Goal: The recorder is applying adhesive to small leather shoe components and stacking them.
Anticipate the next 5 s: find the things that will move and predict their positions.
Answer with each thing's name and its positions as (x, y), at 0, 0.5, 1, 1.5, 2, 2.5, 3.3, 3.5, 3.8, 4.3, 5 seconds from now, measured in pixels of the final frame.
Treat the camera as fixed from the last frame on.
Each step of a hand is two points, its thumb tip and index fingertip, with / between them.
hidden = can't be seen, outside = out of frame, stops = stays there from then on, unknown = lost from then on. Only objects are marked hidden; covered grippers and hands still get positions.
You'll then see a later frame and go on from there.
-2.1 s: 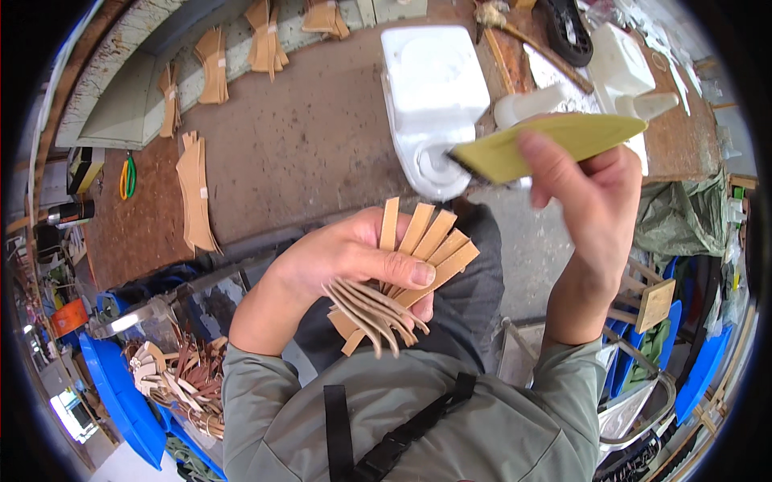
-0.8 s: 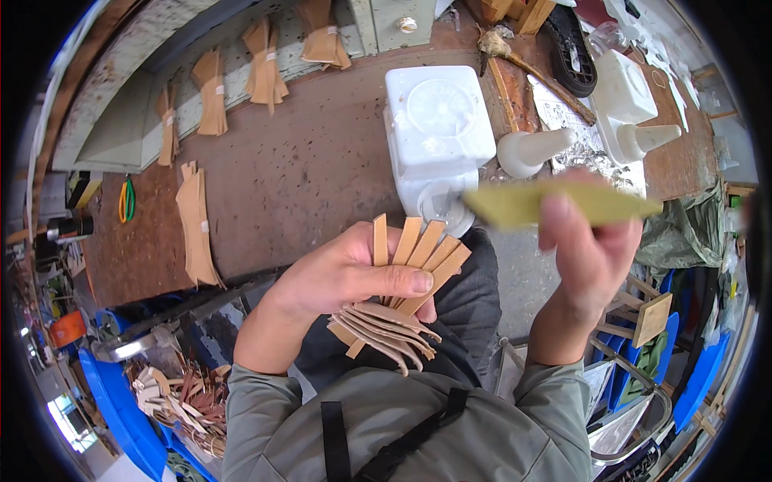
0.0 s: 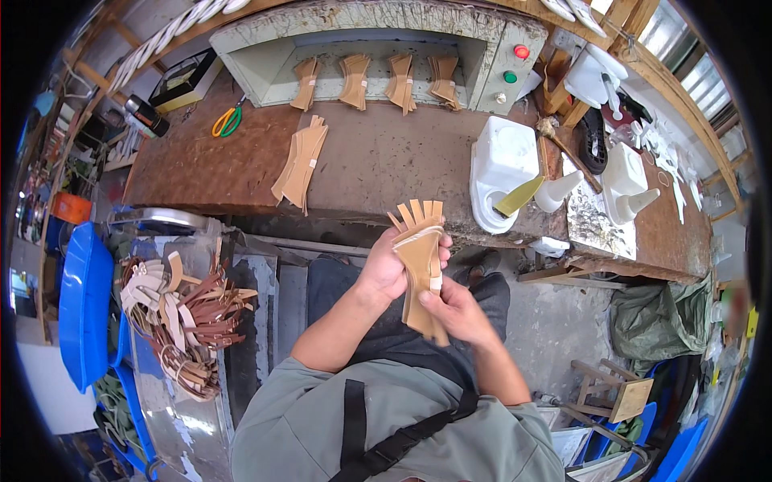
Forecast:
yellow-green glue brush: (517, 196) (517, 196) (517, 196) (517, 196) (517, 196) (517, 196) (517, 196) (517, 196) (517, 196) (520, 196) (531, 221)
bundle of tan leather pieces: (421, 268) (410, 294) (424, 330) (434, 328) (432, 328) (430, 335) (434, 328) (433, 321) (430, 309) (408, 279) (409, 274)
left hand: (411, 221)/(438, 220) (405, 292)/(409, 274) (413, 315)/(426, 302) (420, 309)/(434, 296) (419, 310)/(436, 295) (418, 313)/(437, 297) (438, 320)/(442, 280) (434, 303)/(440, 269) (424, 281)/(435, 256) (424, 261)/(433, 231) (423, 255)/(434, 229)
right hand: (426, 294)/(421, 280) (410, 315)/(412, 305) (445, 300)/(445, 292) (453, 301)/(458, 298) (452, 303)/(459, 303) (449, 311)/(450, 296) (451, 309)/(449, 301) (450, 300)/(449, 297) (445, 288)/(445, 286) (523, 194)/(537, 192) (531, 224)/(528, 222)

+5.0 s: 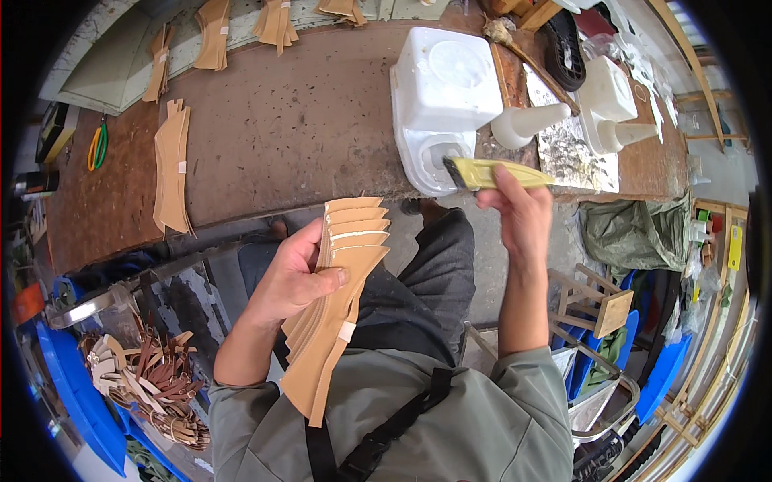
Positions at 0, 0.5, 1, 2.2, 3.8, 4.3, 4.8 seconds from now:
yellow-green glue brush: (495, 175) (525, 241) (470, 333) (540, 264) (552, 333) (560, 286) (513, 156)
bundle of tan leather pieces: (334, 304) (342, 339) (366, 385) (389, 431) (377, 435) (372, 451) (325, 427)
left hand: (346, 275)/(354, 223) (366, 309)/(377, 242) (392, 355)/(401, 271) (389, 397)/(415, 326) (363, 404)/(382, 321) (364, 412)/(379, 321) (311, 384)/(286, 277)
right hand: (496, 181)/(491, 177) (509, 245)/(511, 230) (466, 329)/(471, 311) (517, 308)/(508, 273) (549, 335)/(545, 303) (526, 323)/(536, 282) (510, 163)/(511, 154)

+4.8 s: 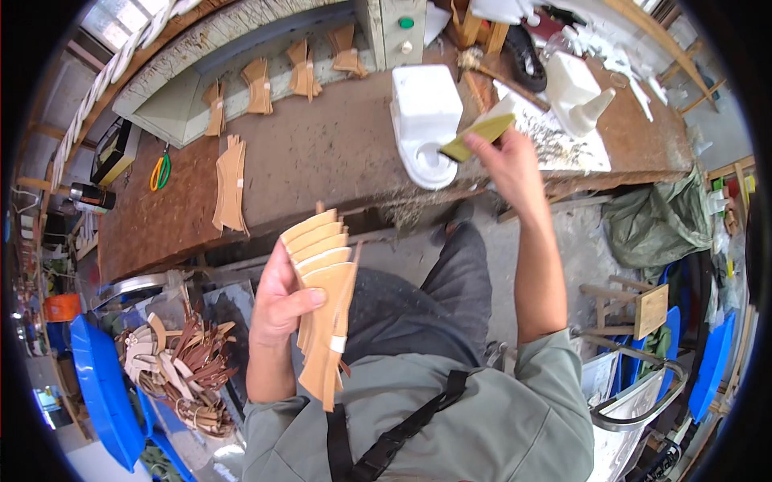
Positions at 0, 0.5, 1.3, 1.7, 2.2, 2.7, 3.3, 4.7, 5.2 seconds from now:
yellow-green glue brush: (476, 136) (446, 138) stops
bundle of tan leather pieces: (323, 301) (188, 212) (188, 172) stops
bundle of tan leather pieces: (230, 184) (230, 184) (230, 184) (234, 184) (235, 180) (242, 179) (295, 200) (380, 335) (386, 344)
left hand: (323, 296)/(315, 223) (186, 187)/(184, 164) (187, 158)/(182, 161) (246, 181)/(223, 185) (250, 177)/(221, 180) (259, 173)/(232, 172) (300, 178)/(301, 178) (399, 324)/(402, 298) (388, 317)/(399, 303)
right hand: (469, 137)/(475, 135) (428, 157)/(444, 142) (340, 188)/(348, 187) (336, 186)/(345, 185) (338, 188)/(344, 187) (339, 183)/(346, 182) (318, 198)/(312, 201) (384, 307)/(374, 279) (394, 306)/(384, 286)

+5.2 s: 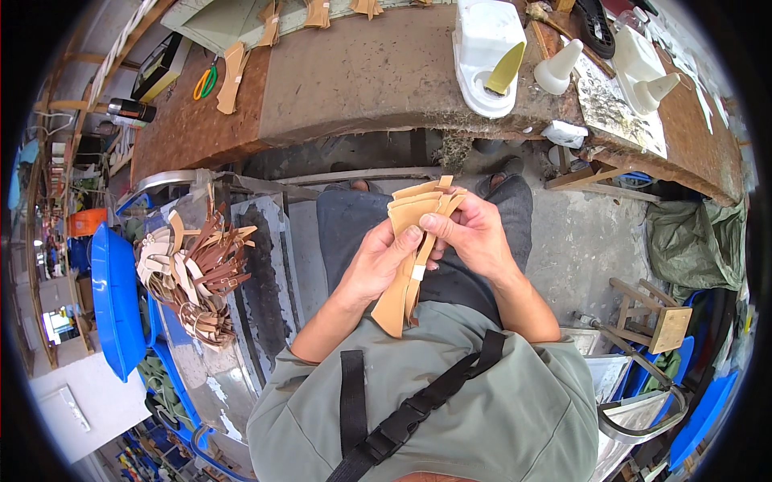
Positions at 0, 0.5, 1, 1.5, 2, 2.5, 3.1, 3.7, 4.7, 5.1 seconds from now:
bundle of tan leather pieces: (410, 253) (394, 243) (398, 249) (403, 249) (402, 247) (417, 254) (416, 258) (422, 247) (421, 263) (420, 264)
left hand: (418, 230)/(432, 222) (383, 210)/(410, 210) (397, 226)/(417, 217) (401, 222)/(416, 215) (416, 237)/(423, 221) (378, 205)/(428, 206) (429, 252)/(439, 260) (441, 239)/(451, 239) (445, 261)/(442, 264) (444, 257)/(447, 266)
right hand: (427, 217)/(419, 196) (439, 215)/(437, 198) (410, 227)/(409, 192) (416, 224)/(414, 203) (423, 218)/(423, 200) (440, 194)/(447, 196) (421, 231)/(433, 220) (444, 215)/(444, 202) (433, 220)/(441, 227) (434, 224)/(432, 225)

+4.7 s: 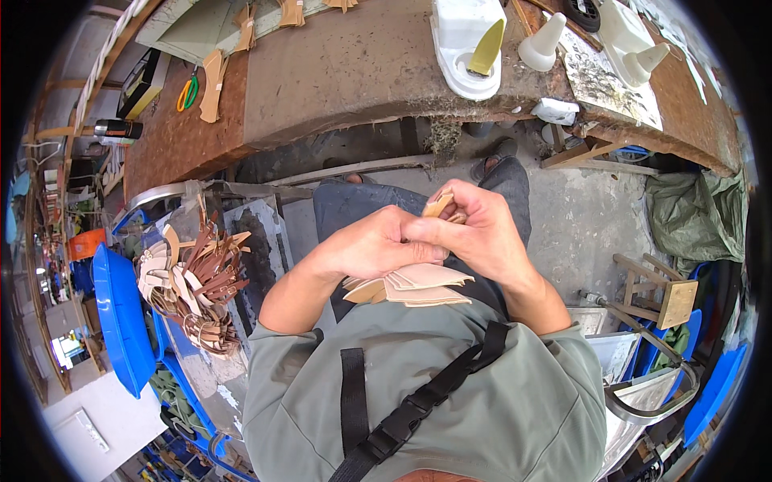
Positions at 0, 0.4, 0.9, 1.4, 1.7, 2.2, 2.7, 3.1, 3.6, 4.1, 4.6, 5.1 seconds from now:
yellow-green glue brush: (486, 48) (486, 48) (486, 48) (486, 48) (486, 48) (486, 48) (486, 48) (486, 48) (486, 48) (486, 48) (512, 59) (526, 93)
bundle of tan leather pieces: (416, 257) (416, 257) (415, 254) (415, 264) (410, 252) (404, 242) (413, 232) (411, 233) (405, 207) (396, 156) (394, 123) (389, 125)
left hand: (438, 254)/(436, 256) (436, 250)/(441, 258) (435, 242)/(441, 244) (442, 253)/(445, 273) (439, 232)/(446, 248) (433, 221)/(446, 233) (436, 206)/(451, 228) (442, 223)/(447, 245) (433, 185)/(446, 200) (421, 138)/(432, 157) (414, 108)/(428, 124) (413, 106)/(426, 123)
right hand: (422, 213)/(432, 219) (423, 217)/(422, 218) (440, 221)/(442, 217) (420, 215)/(419, 210) (456, 185)/(444, 181) (440, 197)/(434, 197) (440, 187)/(441, 186) (424, 187)/(425, 180) (444, 173)/(439, 174) (506, 59)/(526, 49) (524, 69)/(521, 56) (525, 89)/(520, 89)

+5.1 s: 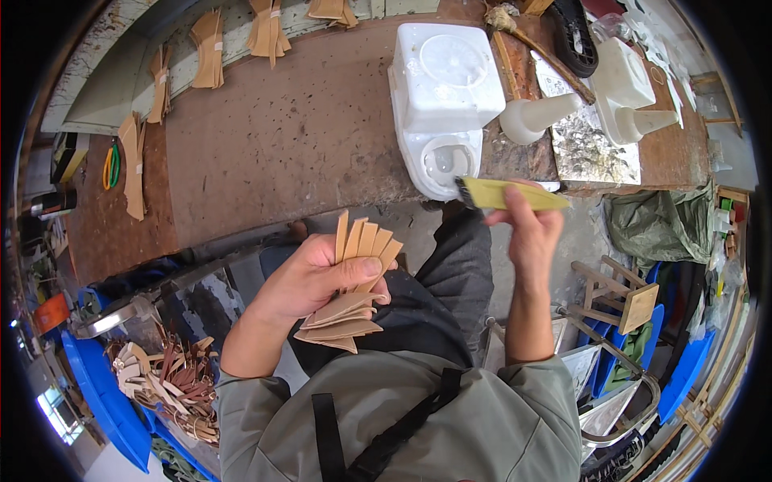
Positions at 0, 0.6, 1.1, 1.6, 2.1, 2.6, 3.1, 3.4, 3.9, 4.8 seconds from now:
yellow-green glue brush: (511, 195) (514, 280) (538, 258) (547, 274) (574, 249) (572, 120) (516, 72) (530, 106) (573, 166) (540, 396)
bundle of tan leather pieces: (350, 283) (376, 312) (388, 325) (391, 332) (396, 342) (380, 200) (389, 163) (395, 160) (386, 268) (370, 428)
left hand: (378, 261)/(392, 265) (410, 286)/(419, 284) (420, 293)/(426, 298) (423, 293)/(434, 296) (442, 312)/(448, 318) (429, 182)/(438, 203) (430, 150)/(436, 176) (438, 149)/(444, 175) (444, 247)/(446, 257) (420, 426)/(431, 405)
right hand: (510, 187)/(503, 180) (508, 276)/(512, 256) (518, 261)/(522, 245) (538, 263)/(533, 250) (559, 247)/(558, 226) (565, 120)/(557, 110) (496, 85)/(494, 78) (506, 109)/(505, 98) (558, 169)/(550, 159) (511, 387)/(506, 357)

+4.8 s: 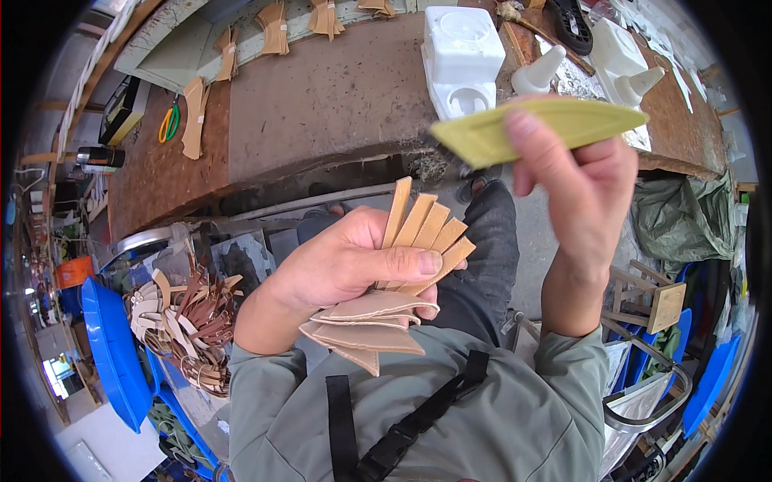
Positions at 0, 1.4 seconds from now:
yellow-green glue brush: (537, 129) (472, 88)
bundle of tan leather pieces: (392, 280) (386, 204)
left hand: (446, 260)/(457, 266) (331, 173)/(387, 156)
right hand: (519, 154)/(508, 138) (394, 252)/(383, 243)

